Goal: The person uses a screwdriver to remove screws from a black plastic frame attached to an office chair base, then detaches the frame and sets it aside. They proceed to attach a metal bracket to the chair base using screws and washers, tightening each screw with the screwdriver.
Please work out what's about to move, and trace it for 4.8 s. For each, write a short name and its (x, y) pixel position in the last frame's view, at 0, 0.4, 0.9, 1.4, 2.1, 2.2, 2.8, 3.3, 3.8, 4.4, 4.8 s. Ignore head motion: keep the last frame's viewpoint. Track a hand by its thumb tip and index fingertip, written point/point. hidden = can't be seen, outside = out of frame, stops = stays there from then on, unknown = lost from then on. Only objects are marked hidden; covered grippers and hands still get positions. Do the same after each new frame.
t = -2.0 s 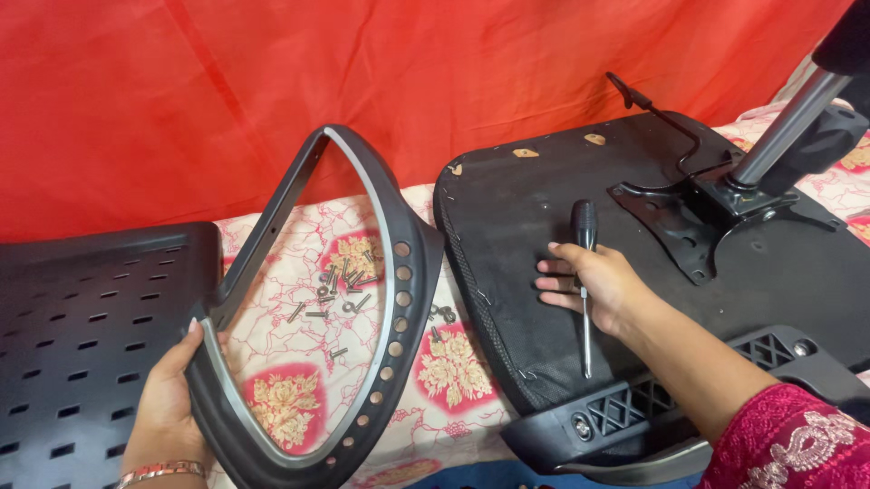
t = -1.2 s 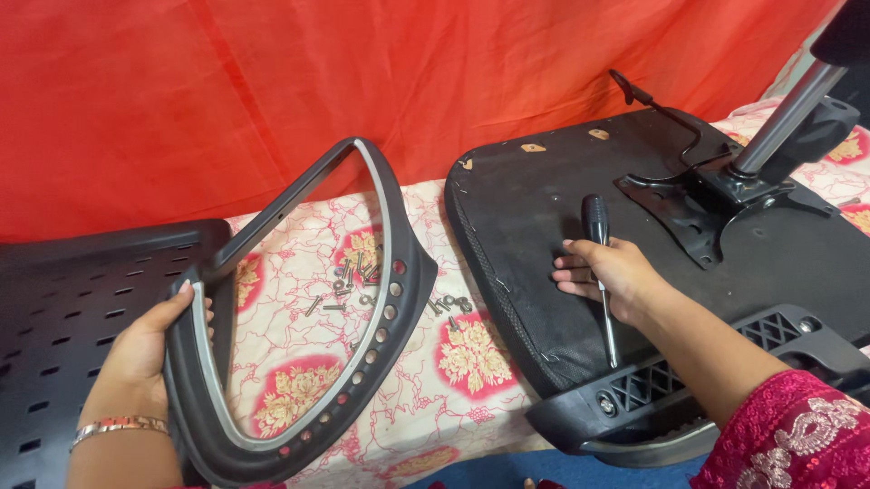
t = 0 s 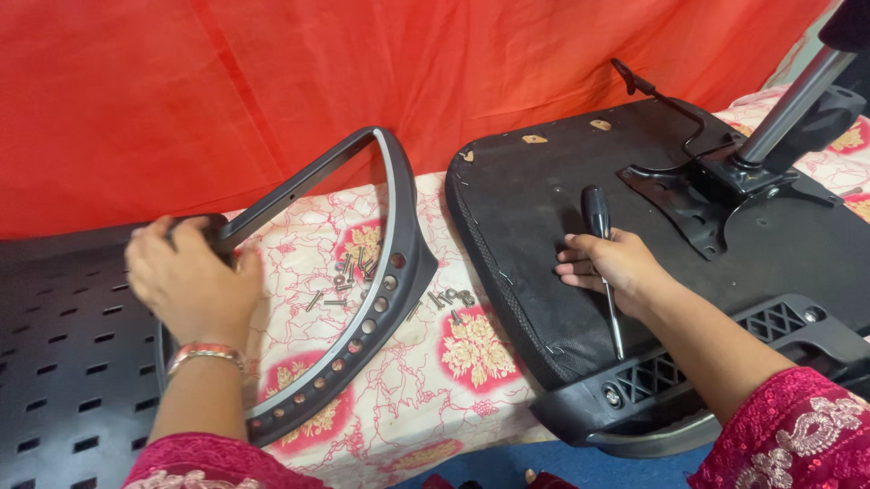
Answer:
black and silver armrest frame: (398, 295) (402, 293) (396, 289) (393, 295) (368, 292) stops
black-handled screwdriver: (602, 259) (604, 258) (604, 258) (604, 258) (576, 251) (569, 246) (538, 229) (539, 228) (544, 226) (562, 226) (561, 223)
metal bracket with gas lift cylinder: (753, 152) (753, 152) (753, 152) (753, 152) (753, 152) (753, 152) (745, 137) (719, 151) (695, 162) (680, 160) (678, 160)
left hand: (245, 248)/(199, 227) (408, 262)/(388, 262) (395, 261)/(378, 265) (394, 260)/(357, 249) (594, 214)/(559, 227) (583, 213)/(564, 235) (551, 198)/(523, 190) (550, 199)/(523, 190) (551, 195)/(527, 187) (574, 198)/(544, 189) (586, 203)/(540, 186)
right hand: (573, 239)/(570, 243) (572, 240)/(572, 243) (573, 241)/(572, 244) (595, 227)/(586, 242) (586, 241)/(557, 233) (589, 235)/(565, 223) (746, 85)/(752, 78) (719, 108)/(729, 112) (692, 122)/(702, 125) (677, 124)/(691, 121) (679, 128)/(692, 118)

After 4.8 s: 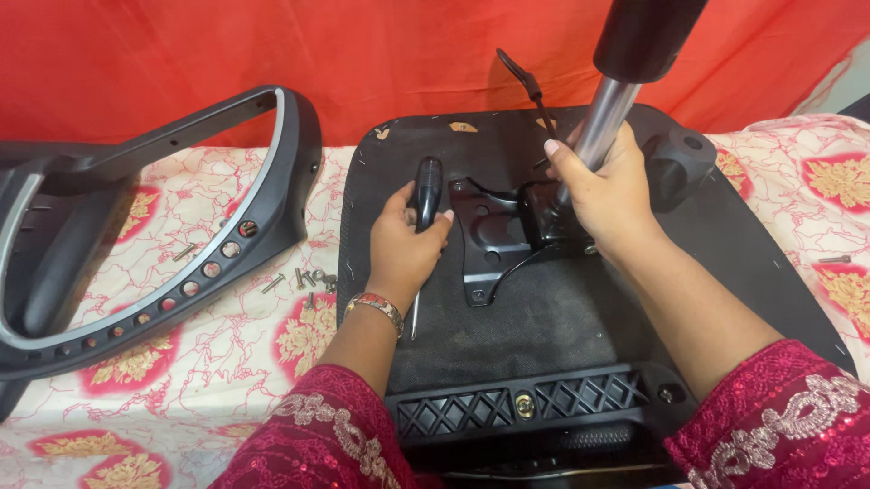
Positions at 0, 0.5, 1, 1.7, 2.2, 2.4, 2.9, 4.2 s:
black-handled screwdriver: (424, 230) (421, 240) (428, 233) (429, 234) (430, 232) (431, 232) (432, 235) (437, 248)
metal bracket with gas lift cylinder: (574, 182) (574, 181) (570, 183) (572, 180) (574, 181) (575, 181) (577, 183) (591, 190)
left hand: (449, 213)/(415, 185) (451, 231)/(424, 212) (466, 245)/(425, 210) (469, 242)/(424, 212) (469, 242)/(428, 211) (470, 241)/(428, 211) (452, 202)/(437, 207) (345, 293)/(350, 280)
right hand: (552, 146)/(575, 135) (552, 192)/(573, 156) (555, 192)/(564, 166) (557, 195)/(567, 165) (557, 191)/(569, 163) (556, 191)/(570, 160) (553, 205)/(590, 182) (431, 269)/(447, 239)

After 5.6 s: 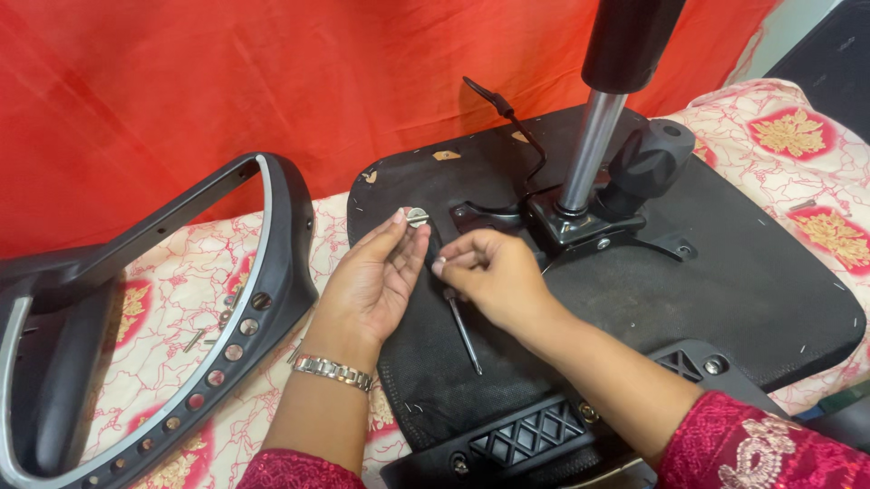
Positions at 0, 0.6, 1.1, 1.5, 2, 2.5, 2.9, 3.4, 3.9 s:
silver screw: (419, 217) (434, 236) (446, 225) (451, 225) (452, 229) (466, 196) (461, 211) (462, 214) hidden
small metal washer: (412, 215) (421, 318) stops
small metal washer: (415, 220) (433, 235) (446, 227) (451, 225) (452, 230) (458, 219) (461, 213) (462, 216) hidden
left hand: (397, 222)/(405, 218) (419, 232)/(429, 233) (432, 228)/(439, 222) (438, 230)/(443, 222) (444, 230)/(446, 228) (426, 208)/(425, 203) (432, 240)/(408, 224) stops
right hand: (440, 267)/(444, 261) (447, 236)/(439, 234) (464, 227)/(454, 232) (461, 231)/(452, 223) (453, 241)/(448, 213) (469, 199)/(464, 188) (464, 204)/(459, 204) stops

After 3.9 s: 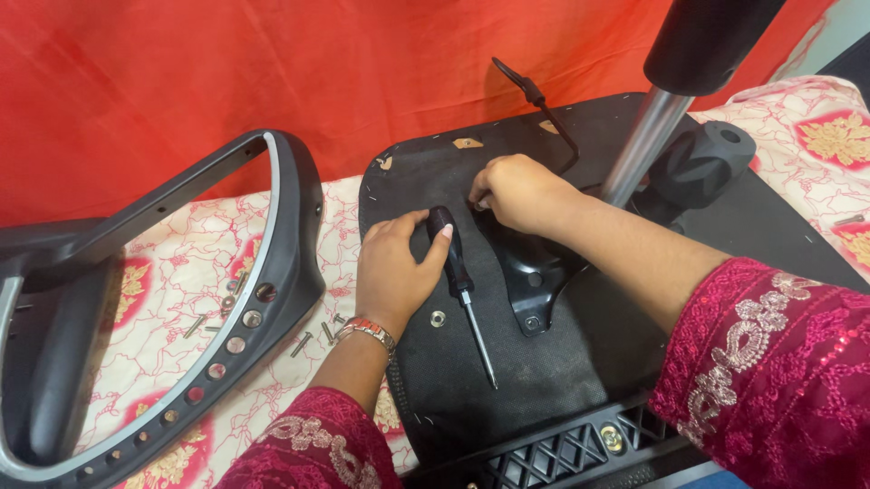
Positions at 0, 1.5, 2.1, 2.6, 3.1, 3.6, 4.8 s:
black-handled screwdriver: (461, 283) (461, 283) (461, 283) (476, 243) (531, 136) (523, 133) (501, 126)
left hand: (448, 232)/(425, 216) (450, 235)/(420, 209) (433, 257)/(462, 216) (455, 253)/(422, 190) (485, 228)/(476, 193) (485, 231)/(473, 196) (486, 232)/(463, 206)
right hand: (485, 201)/(475, 199) (464, 210)/(495, 211) (454, 189)/(503, 212) (464, 242)/(474, 244) (519, 131)/(539, 116) (513, 125)/(533, 106) (483, 139)/(498, 75)

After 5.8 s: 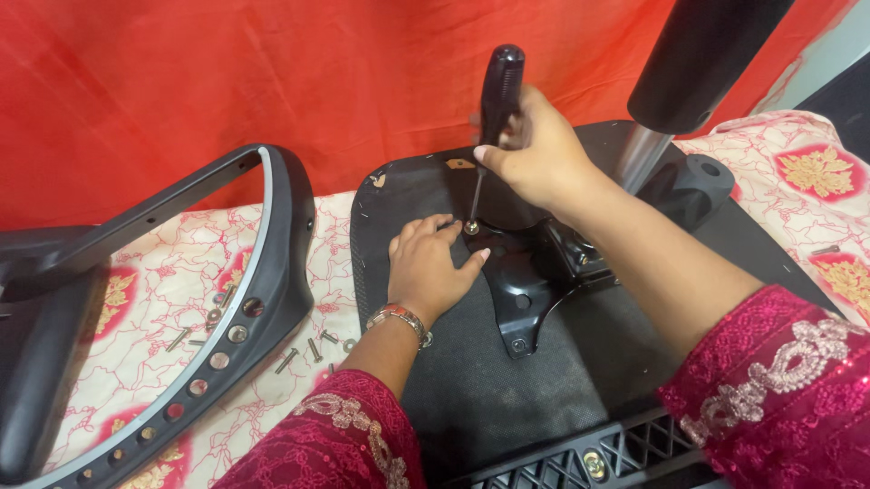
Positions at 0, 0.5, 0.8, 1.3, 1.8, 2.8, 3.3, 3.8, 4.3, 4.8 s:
black-handled screwdriver: (488, 143) (498, 147) (495, 147) (502, 144) (490, 142) (468, 144) (462, 150) (459, 152) (466, 158) (471, 158)
left hand: (485, 255)/(459, 228) (485, 255)/(459, 228) (485, 256)/(458, 229) (484, 256)/(458, 228) (483, 257)/(458, 229) (506, 77)/(466, 49) (473, 60)/(469, 50) (483, 82)/(478, 76) (468, 80)/(471, 78) (486, 82)/(483, 79)
right hand: (469, 148)/(488, 96) (472, 158)/(496, 126) (469, 155)/(494, 120) (472, 149)/(493, 128) (471, 147)/(482, 112) (439, 163)/(465, 100) (441, 169)/(455, 144) (443, 174)/(465, 141) (443, 176)/(452, 131) (458, 178)/(476, 148)

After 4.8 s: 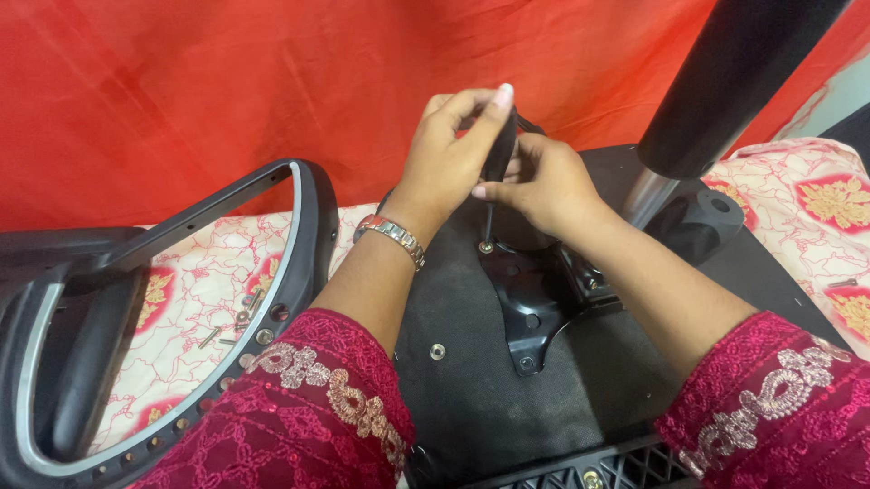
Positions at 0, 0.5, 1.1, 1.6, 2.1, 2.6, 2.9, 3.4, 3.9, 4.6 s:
black-handled screwdriver: (493, 175) (496, 176) (497, 177) (501, 176) (497, 180) (494, 174) (512, 178) (505, 171) (508, 176) (482, 255)
left hand: (509, 105)/(506, 104) (522, 116)/(515, 113) (524, 105)/(506, 101) (522, 106)/(519, 95) (517, 125)/(504, 106) (490, 119)/(493, 108) (498, 277)/(472, 223) (504, 305)/(478, 242) (510, 317)/(474, 239) (352, 289)/(350, 296)
right hand: (480, 195)/(497, 167) (490, 197)/(505, 158) (477, 193)/(483, 158) (492, 198)/(509, 156) (479, 203)/(487, 161) (477, 185)/(478, 145) (494, 187)/(525, 152) (491, 181)/(509, 143) (494, 187)/(509, 156) (475, 272)/(468, 246)

